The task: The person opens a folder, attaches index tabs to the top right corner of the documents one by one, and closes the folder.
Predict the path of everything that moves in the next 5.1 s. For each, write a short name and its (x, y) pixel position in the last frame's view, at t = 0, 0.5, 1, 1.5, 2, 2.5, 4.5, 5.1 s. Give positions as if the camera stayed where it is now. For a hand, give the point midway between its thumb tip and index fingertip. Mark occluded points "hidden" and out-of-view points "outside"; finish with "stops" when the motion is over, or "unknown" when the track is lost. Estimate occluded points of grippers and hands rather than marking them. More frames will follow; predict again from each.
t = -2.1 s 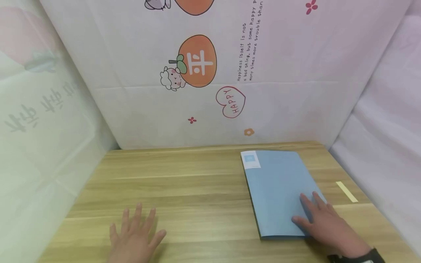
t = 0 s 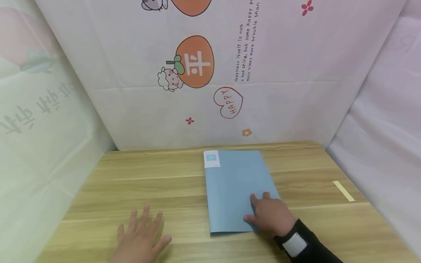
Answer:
light blue folder: (240, 190) (231, 190) (227, 190) (229, 190) (229, 189) (229, 190) (194, 190) (195, 191)
left hand: (170, 226) (177, 224) (190, 222) (221, 225) (224, 226) (221, 228) (184, 232) (171, 202)
right hand: (253, 209) (244, 209) (247, 203) (270, 199) (271, 203) (276, 201) (256, 210) (256, 210)

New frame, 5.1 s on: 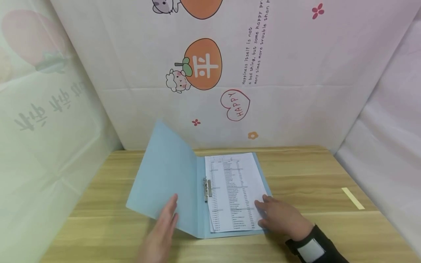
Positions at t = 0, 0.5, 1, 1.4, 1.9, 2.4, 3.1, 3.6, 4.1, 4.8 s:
left hand: (176, 203) (193, 217) (188, 215) (190, 211) (202, 209) (203, 209) (203, 208) (202, 210) (200, 216) (198, 220)
right hand: (262, 214) (262, 215) (262, 215) (262, 215) (262, 216) (261, 215) (263, 214) (273, 212) (315, 205) (359, 206)

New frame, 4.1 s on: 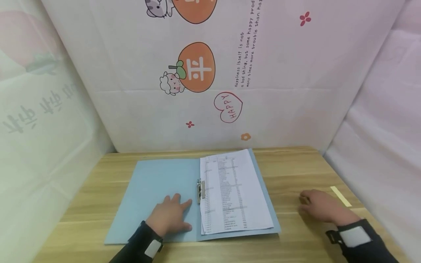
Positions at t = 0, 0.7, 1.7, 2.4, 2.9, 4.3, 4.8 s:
yellow index tab pad: (341, 196) (339, 195) (333, 198) (318, 201) (315, 199) (267, 184) (236, 197)
left hand: (196, 215) (194, 219) (195, 223) (200, 225) (200, 227) (221, 241) (237, 205)
right hand: (303, 201) (343, 201) (340, 204) (325, 198) (324, 203) (273, 189) (244, 201)

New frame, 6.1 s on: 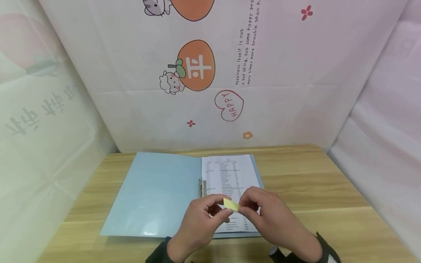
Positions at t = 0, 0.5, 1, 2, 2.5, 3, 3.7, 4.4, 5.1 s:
yellow index tab pad: (232, 205) (231, 204) (221, 195) (250, 210) (275, 257) (277, 255) (301, 226) (299, 220) (296, 214)
single yellow index tab: hidden hidden (235, 201) (259, 184) (273, 183) (276, 183) (275, 182) (274, 184) (273, 176)
left hand: (238, 206) (237, 206) (226, 197) (249, 222) outside outside outside unknown
right hand: (243, 210) (245, 211) (248, 206) (272, 191) (287, 189) (290, 188) (289, 188) (288, 189) (284, 175)

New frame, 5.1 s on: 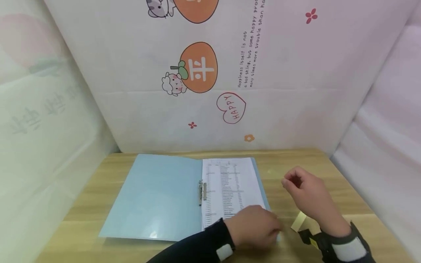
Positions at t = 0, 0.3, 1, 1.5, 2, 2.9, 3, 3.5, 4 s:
single yellow index tab: (275, 180) (264, 180) (239, 189) (239, 190) (255, 172) (247, 157) stops
left hand: (282, 232) (256, 195) (236, 188) (211, 200) (212, 188) (242, 172) (242, 173) (247, 177) (249, 175)
right hand: (286, 180) (275, 180) (245, 191) (245, 189) (262, 172) (254, 158) stops

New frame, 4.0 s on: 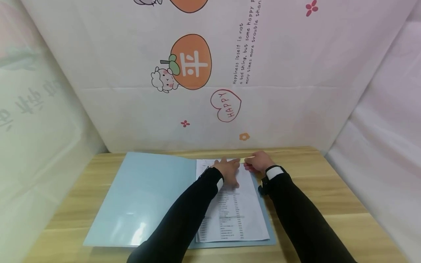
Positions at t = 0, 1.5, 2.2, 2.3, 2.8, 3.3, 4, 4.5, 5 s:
left hand: (244, 176) (245, 184) (246, 200) (246, 200) (246, 199) (247, 204) (254, 237) (261, 238) (261, 235)
right hand: (250, 160) (246, 167) (247, 177) (248, 180) (252, 190) (251, 190) (252, 190) (268, 184) (272, 188)

